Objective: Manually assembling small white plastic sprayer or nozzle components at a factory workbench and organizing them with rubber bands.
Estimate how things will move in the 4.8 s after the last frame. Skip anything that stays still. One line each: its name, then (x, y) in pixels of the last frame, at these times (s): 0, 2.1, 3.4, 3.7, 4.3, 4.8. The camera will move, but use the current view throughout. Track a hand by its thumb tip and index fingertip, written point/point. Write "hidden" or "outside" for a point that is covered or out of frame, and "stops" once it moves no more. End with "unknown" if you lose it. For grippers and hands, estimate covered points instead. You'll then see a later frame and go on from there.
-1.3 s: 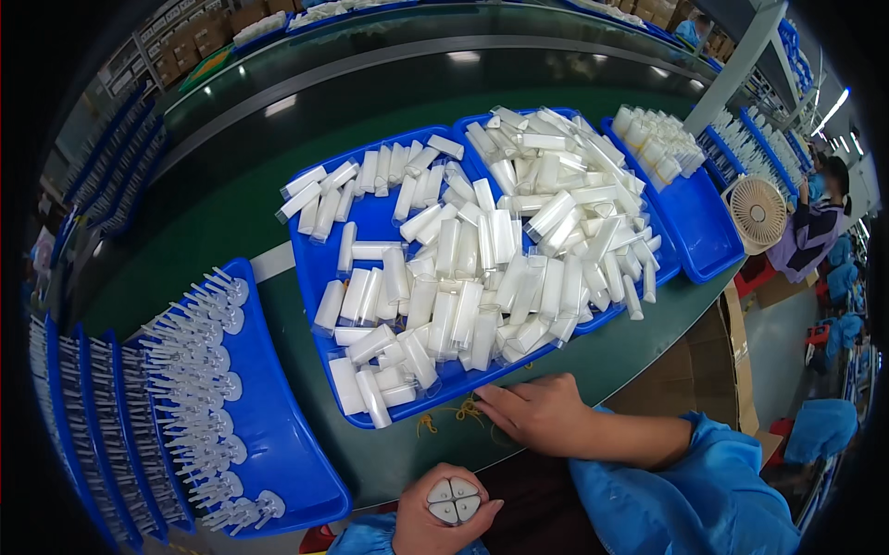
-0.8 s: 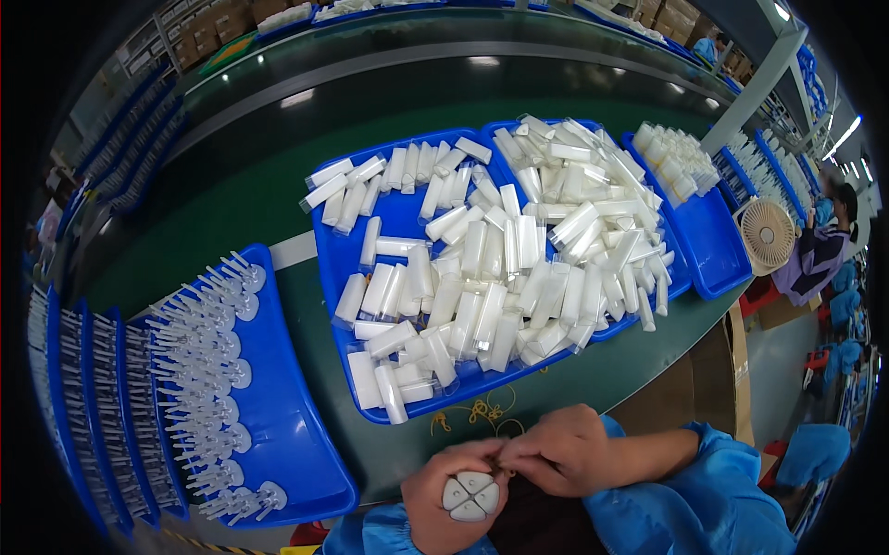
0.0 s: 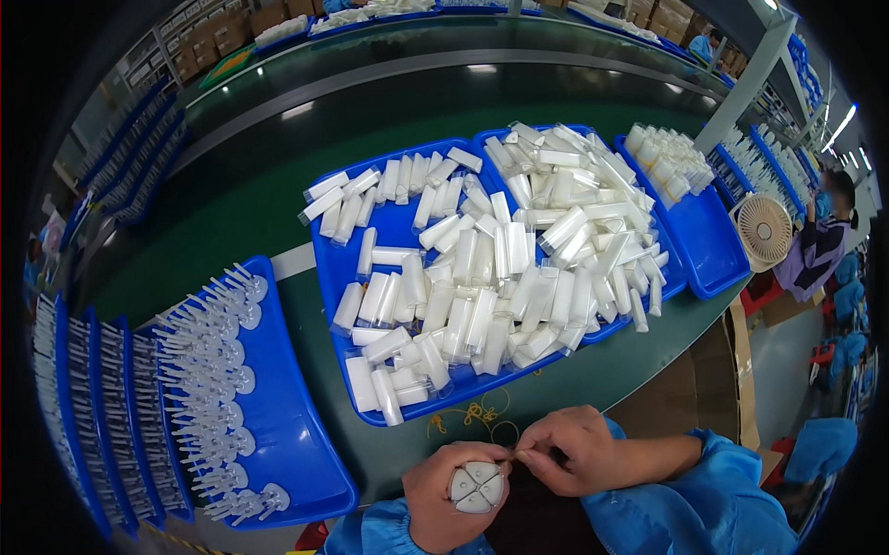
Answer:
white four-tube assembly: (476, 487) (582, 406) hidden hidden hidden hidden
white pronged base assembly: (274, 498) hidden (262, 484) (352, 446) (397, 447) (399, 445)
white plastic tube: hidden hidden hidden (405, 209) (443, 340) (446, 342)
yellow rubber band: (511, 455) (582, 403) hidden hidden hidden hidden
left hand: (510, 467)/(491, 457) (512, 496)/(492, 458) (263, 497)/(246, 483) (359, 459)/(331, 444) (391, 458)/(377, 436) (394, 460)/(375, 429)
right hand: (519, 456)/(523, 446) (592, 423)/(589, 381) (444, 208)/(427, 206) (420, 218)/(414, 214) (429, 314)/(407, 303) (432, 325)/(418, 319)

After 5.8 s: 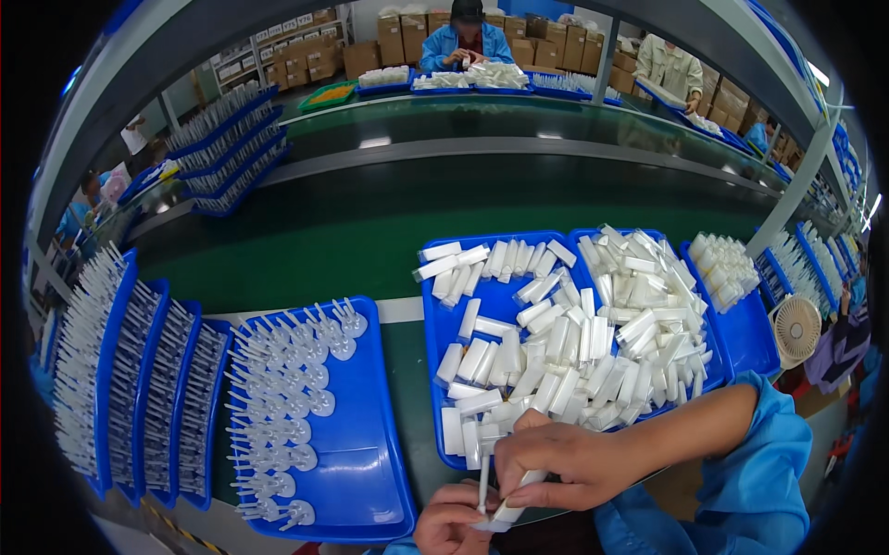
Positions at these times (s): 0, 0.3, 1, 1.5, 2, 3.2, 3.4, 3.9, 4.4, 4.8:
white pronged base assembly: (490, 520) (428, 492) (486, 479) (503, 479) (501, 489) (515, 475) (518, 475) (528, 498) (505, 477) (507, 477)
white plastic tube: (517, 499) (441, 452) (514, 446) (527, 448) hidden hidden hidden hidden hidden hidden
white plastic tube: hidden hidden (491, 383) (517, 404) (503, 463) hidden hidden hidden hidden hidden
white plastic tube: hidden hidden hidden hidden hidden (512, 383) (519, 388) (534, 471) (507, 445) hidden
left hand: (493, 520)/(475, 513) (425, 502)/(398, 484) (482, 486)/(477, 474) (505, 489)/(498, 475) (493, 495)/(478, 483) (513, 481)/(513, 475) (518, 482)/(518, 475) (530, 502)/(499, 491) (501, 489)/(488, 477) (503, 486)/(495, 477)
right hand: (516, 505)/(513, 497) (474, 378)/(448, 364) (476, 372)/(448, 349) (499, 392)/(499, 385) (486, 442)/(479, 436) (488, 364)/(492, 373) (500, 366)/(503, 375) (518, 450)/(517, 451) (491, 327)/(490, 318) (489, 335)/(477, 327)

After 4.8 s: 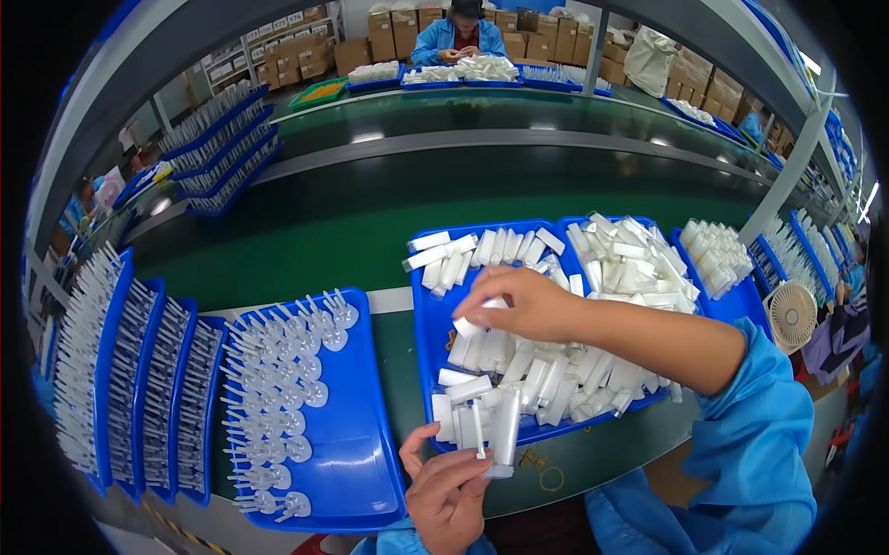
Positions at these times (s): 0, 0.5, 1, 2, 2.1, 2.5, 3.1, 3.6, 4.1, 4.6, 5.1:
white pronged base assembly: (497, 463) (519, 466) (547, 476) (539, 528) (515, 526) (499, 518) (527, 513) (521, 545) (497, 514) (695, 347) (741, 273)
white plastic tube: (479, 316) (514, 379) (547, 419) hidden hidden hidden hidden hidden hidden hidden hidden
yellow rubber band: hidden hidden hidden (548, 448) (548, 448) (561, 447) (571, 517) (583, 495) (562, 486) hidden hidden
left hand: (493, 473)/(485, 464) (514, 472)/(513, 468) (541, 491)/(544, 487) outside/(568, 510) (549, 545)/(548, 518) (537, 528)/(525, 516) (559, 546)/(556, 527) (546, 546)/(538, 476) (549, 508)/(427, 441) (535, 544)/(525, 470) (333, 460)/(310, 431)
right hand: (476, 321)/(465, 314) (508, 361)/(482, 357) (552, 415)/(545, 403) (574, 517)/(572, 496) (567, 500)/(566, 479) (564, 460)/(573, 454) (569, 529)/(576, 516) (675, 476)/(614, 511) (623, 473)/(581, 450) (587, 510)/(587, 483) (741, 273)/(751, 264)

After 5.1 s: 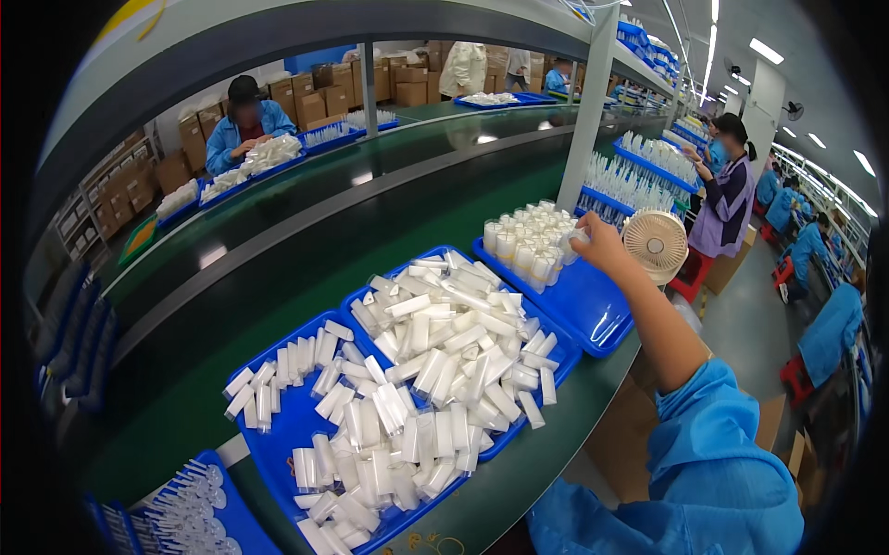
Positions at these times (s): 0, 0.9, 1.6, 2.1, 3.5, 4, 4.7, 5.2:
white plastic tube: hidden hidden (325, 438) (362, 500) (375, 545) (366, 533) hidden hidden
white plastic tube: hidden hidden hidden hidden hidden (324, 490) (372, 533) outside
right hand: (572, 242)/(581, 226) (371, 387)/(352, 377) (326, 451)/(307, 437) (351, 497)/(329, 479) (346, 377)/(331, 369) (344, 495)/(325, 493) (386, 549)/(372, 542) outside

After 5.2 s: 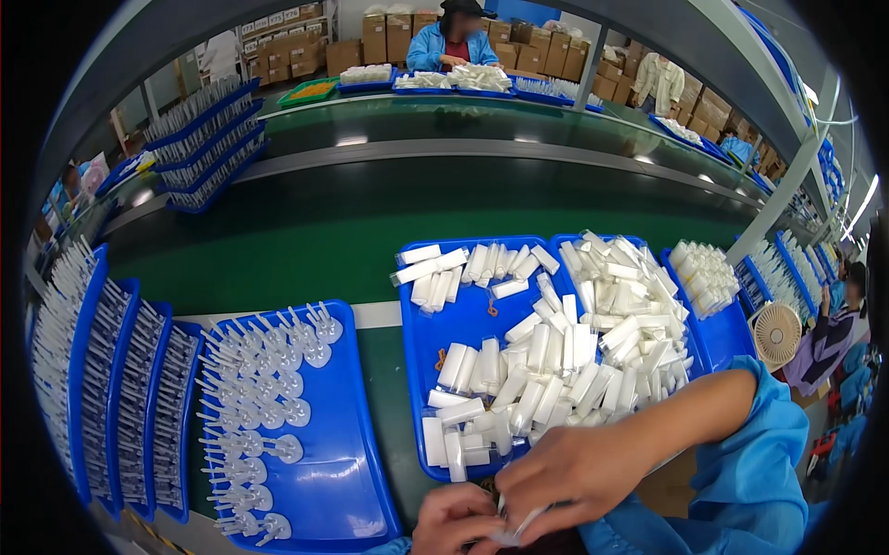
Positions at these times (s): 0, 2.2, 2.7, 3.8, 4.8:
white pronged base assembly: (506, 534) hidden (465, 511) (525, 516) outside
white plastic tube: hidden (447, 245) (417, 255) (544, 434) hidden
left hand: (508, 530)/(499, 520) (469, 535)/(454, 530) (464, 523)/(449, 513) (520, 523)/(520, 519) outside/(532, 524)
right hand: (529, 537)/(514, 523) (483, 493)/(471, 484) (419, 269)/(406, 245) (536, 422)/(523, 415) outside

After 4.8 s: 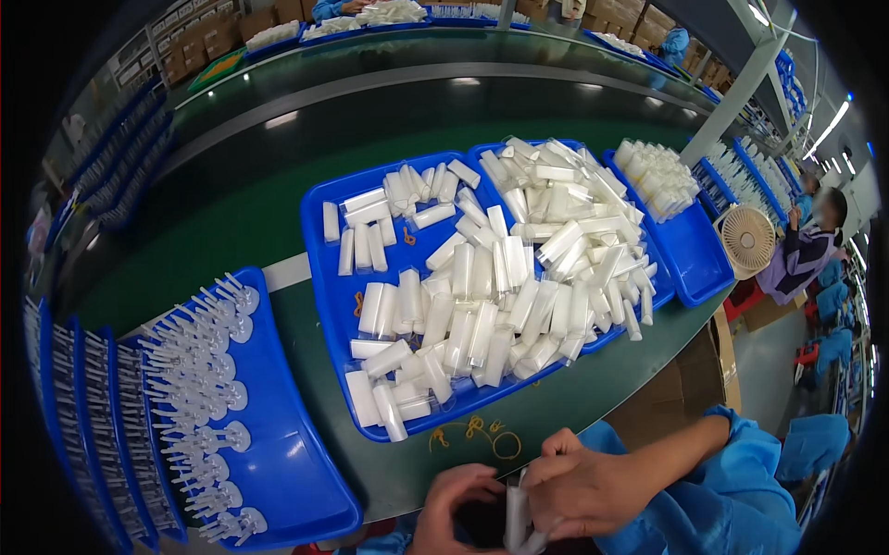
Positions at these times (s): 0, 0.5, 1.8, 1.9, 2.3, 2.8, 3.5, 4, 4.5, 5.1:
white pronged base assembly: (522, 524) (458, 538) (433, 502) hidden hidden hidden hidden hidden hidden hidden
yellow rubber band: (507, 445) (503, 445) (505, 486) (525, 497) hidden hidden hidden hidden hidden hidden
left hand: outside/(489, 483) outside/(492, 527) (496, 523)/(475, 501) outside/(466, 539) (511, 517)/(481, 455) (503, 522)/(475, 504) (353, 534)/(275, 498) (271, 515)/(242, 497) (233, 507)/(216, 493) (320, 510)/(297, 505)
right hand: (546, 541)/(543, 528) (503, 440)/(502, 425) (523, 476)/(523, 467) (542, 484)/(534, 484) (576, 548)/(507, 530) (553, 493)/(505, 499) (700, 253)/(710, 234) (683, 191)/(694, 194) (543, 157)/(530, 142) (425, 237)/(397, 234)

